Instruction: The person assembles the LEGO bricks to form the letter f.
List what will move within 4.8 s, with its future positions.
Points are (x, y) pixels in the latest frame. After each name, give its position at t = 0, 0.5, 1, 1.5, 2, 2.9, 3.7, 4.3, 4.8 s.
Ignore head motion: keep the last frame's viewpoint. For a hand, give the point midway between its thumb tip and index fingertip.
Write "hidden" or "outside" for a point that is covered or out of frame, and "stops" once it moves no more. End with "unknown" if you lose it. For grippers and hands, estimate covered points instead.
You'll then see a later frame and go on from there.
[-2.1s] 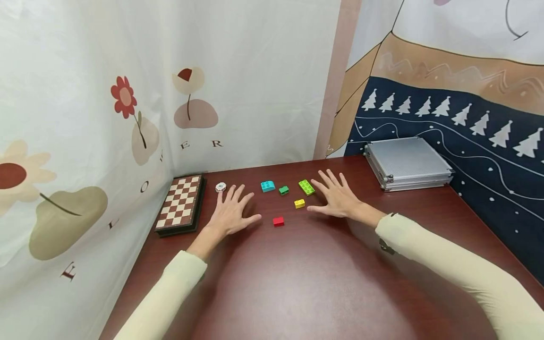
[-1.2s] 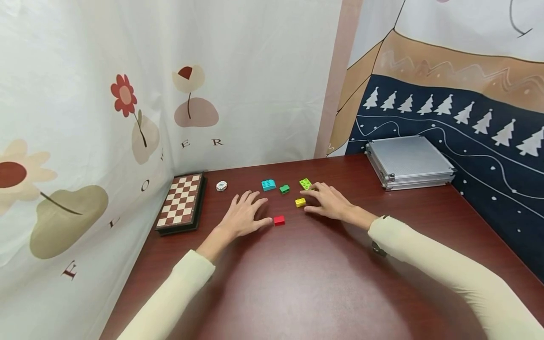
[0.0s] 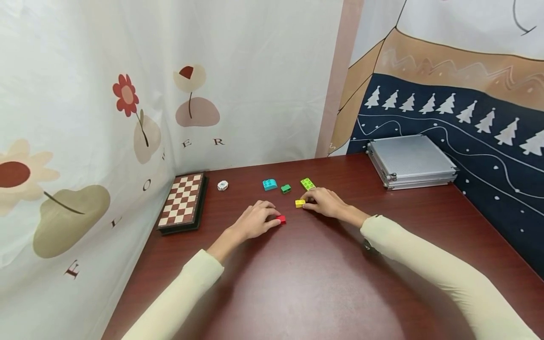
red LEGO brick: (281, 219) (282, 220) (279, 221) (282, 213) (288, 210) stops
yellow LEGO brick: (300, 203) (299, 205) (298, 209) (295, 213) (293, 215) (291, 218) stops
left hand: (273, 220) (273, 221) (272, 224) (275, 216) (281, 212) stops
right hand: (294, 204) (294, 207) (292, 211) (289, 214) (286, 216) stops

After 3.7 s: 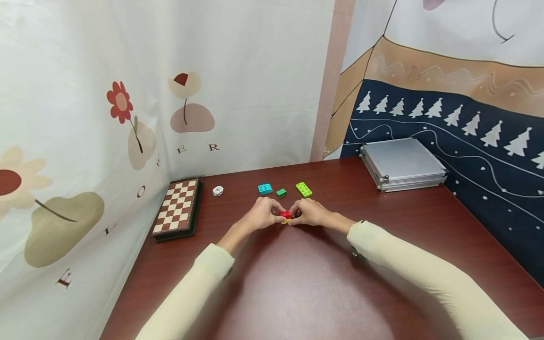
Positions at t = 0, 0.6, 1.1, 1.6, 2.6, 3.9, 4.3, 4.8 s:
right hand: (283, 222) (282, 222) (283, 222) (281, 223) (286, 206) (294, 188) (296, 187) (299, 192)

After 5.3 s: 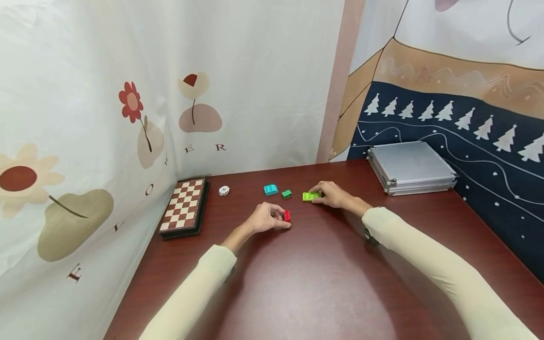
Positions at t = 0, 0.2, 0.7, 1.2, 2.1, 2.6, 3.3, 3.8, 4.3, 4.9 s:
long lime green LEGO brick: (310, 196) (308, 198) (299, 203) (292, 210) (290, 213) stops
right hand: (303, 197) (300, 199) (291, 205) (285, 212) (281, 215) stops

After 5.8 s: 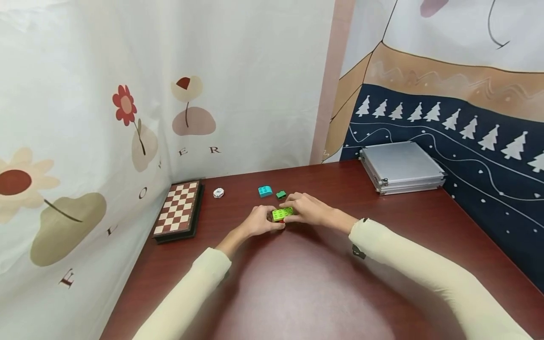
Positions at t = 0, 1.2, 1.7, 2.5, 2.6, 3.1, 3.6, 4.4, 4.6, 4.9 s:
right hand: (274, 215) (287, 189) (279, 188) (277, 194) (277, 195) (278, 197) (276, 198) (275, 194) (273, 198) (273, 202)

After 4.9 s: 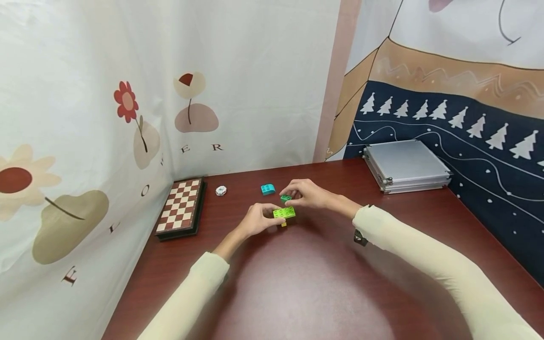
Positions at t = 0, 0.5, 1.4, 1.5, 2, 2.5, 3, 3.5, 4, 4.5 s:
small dark green LEGO brick: (286, 198) (284, 205) (281, 208) stops
right hand: (276, 201) (274, 209) (272, 212) (272, 212) (271, 213) (271, 213) (273, 208) (273, 210) stops

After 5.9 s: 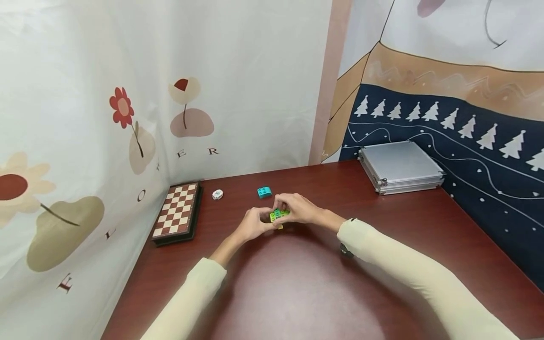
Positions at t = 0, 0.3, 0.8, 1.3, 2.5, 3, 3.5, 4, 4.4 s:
turquoise LEGO brick: (264, 192) (264, 192) (264, 192) (264, 192) (268, 191) (278, 193) (289, 196) (290, 196) (285, 199)
right hand: (268, 218) (267, 218) (270, 198) (267, 188) (258, 192) (270, 194) (281, 197) (282, 197) (276, 202)

